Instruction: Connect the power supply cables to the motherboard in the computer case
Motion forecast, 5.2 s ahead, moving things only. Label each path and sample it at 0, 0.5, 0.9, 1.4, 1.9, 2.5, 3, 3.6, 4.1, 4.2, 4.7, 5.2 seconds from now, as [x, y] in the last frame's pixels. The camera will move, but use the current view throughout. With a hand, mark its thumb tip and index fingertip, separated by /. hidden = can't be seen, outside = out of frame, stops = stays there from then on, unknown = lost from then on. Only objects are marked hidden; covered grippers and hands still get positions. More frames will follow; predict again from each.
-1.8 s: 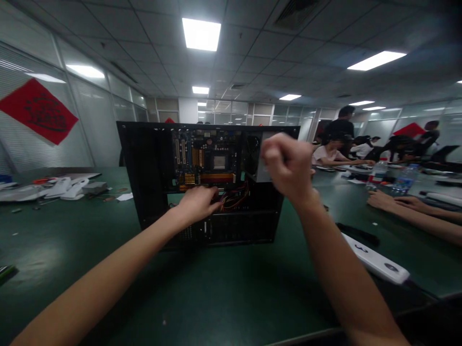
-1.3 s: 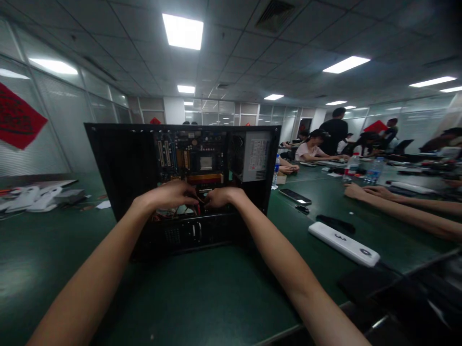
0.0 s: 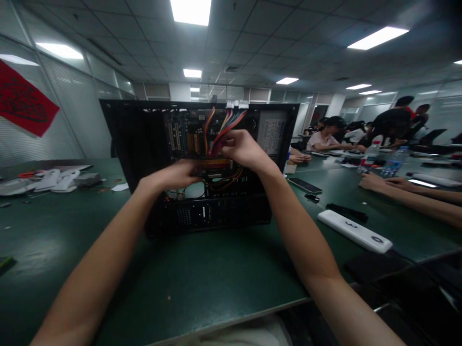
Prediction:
multicolored power cable bundle: [220, 135] [226, 137] [212, 155] [211, 146] [207, 154] [210, 154] [213, 154] [219, 144] [230, 141] [230, 143] [223, 170] [226, 193]
left hand: [203, 179]/[209, 171] [206, 175]/[208, 174] [207, 165]/[202, 169] [186, 147]/[192, 143] [193, 150]/[194, 154] [193, 159]/[199, 159] [187, 152]/[190, 152] [180, 173]/[180, 175] [206, 187]/[212, 179] [207, 189]/[212, 183] [205, 193]/[203, 195] [204, 197]/[203, 198]
right hand: [216, 150]/[211, 146] [228, 155]/[217, 152] [214, 174]/[210, 169] [212, 159]/[207, 156] [210, 167]/[205, 163] [211, 170]/[210, 165] [212, 170]/[211, 165] [212, 168]/[212, 159] [221, 162]/[226, 153] [220, 163]/[226, 156] [229, 194]/[234, 186] [241, 213]/[241, 204]

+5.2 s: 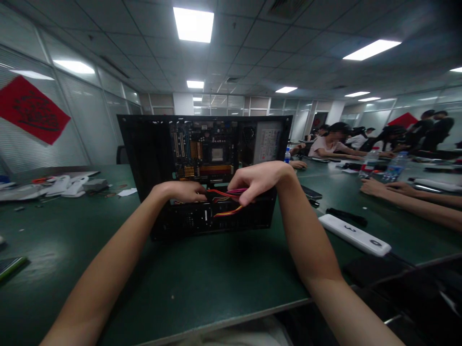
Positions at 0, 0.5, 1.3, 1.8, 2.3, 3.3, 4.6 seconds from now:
multicolored power cable bundle: [227, 197] [224, 178] [217, 172] [216, 169] [213, 165] [209, 177] [215, 187]
left hand: [207, 201]/[205, 203] [205, 194]/[205, 196] [193, 202]/[196, 208] [199, 185]/[198, 190] [195, 158]/[196, 145] [206, 164]/[205, 162] [212, 181]/[216, 178]
right hand: [240, 213]/[241, 207] [219, 168]/[231, 175] [205, 162]/[213, 167] [206, 157]/[213, 162] [201, 156]/[211, 164] [216, 158]/[206, 150] [222, 181]/[221, 180]

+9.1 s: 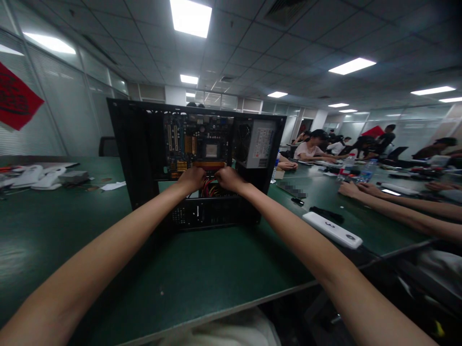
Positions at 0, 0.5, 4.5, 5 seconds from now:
left hand: [205, 178]/[204, 182] [204, 178]/[204, 181] [207, 219]/[220, 212] [191, 215]/[198, 197]
right hand: [220, 178]/[216, 182] [220, 179]/[217, 182] [272, 183]/[267, 179] [256, 185]/[251, 190]

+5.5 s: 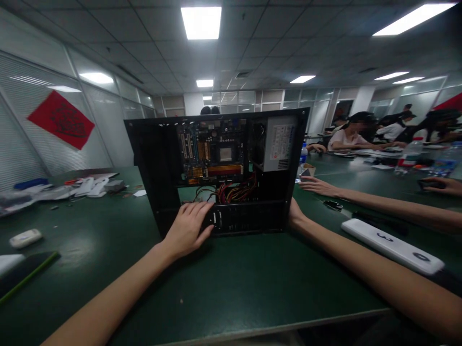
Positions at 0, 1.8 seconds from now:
black open computer case: [220, 178] [78, 186]
left hand: [210, 224]/[213, 203] [104, 190]/[98, 190]
right hand: [278, 188]/[275, 195] [162, 183]/[162, 185]

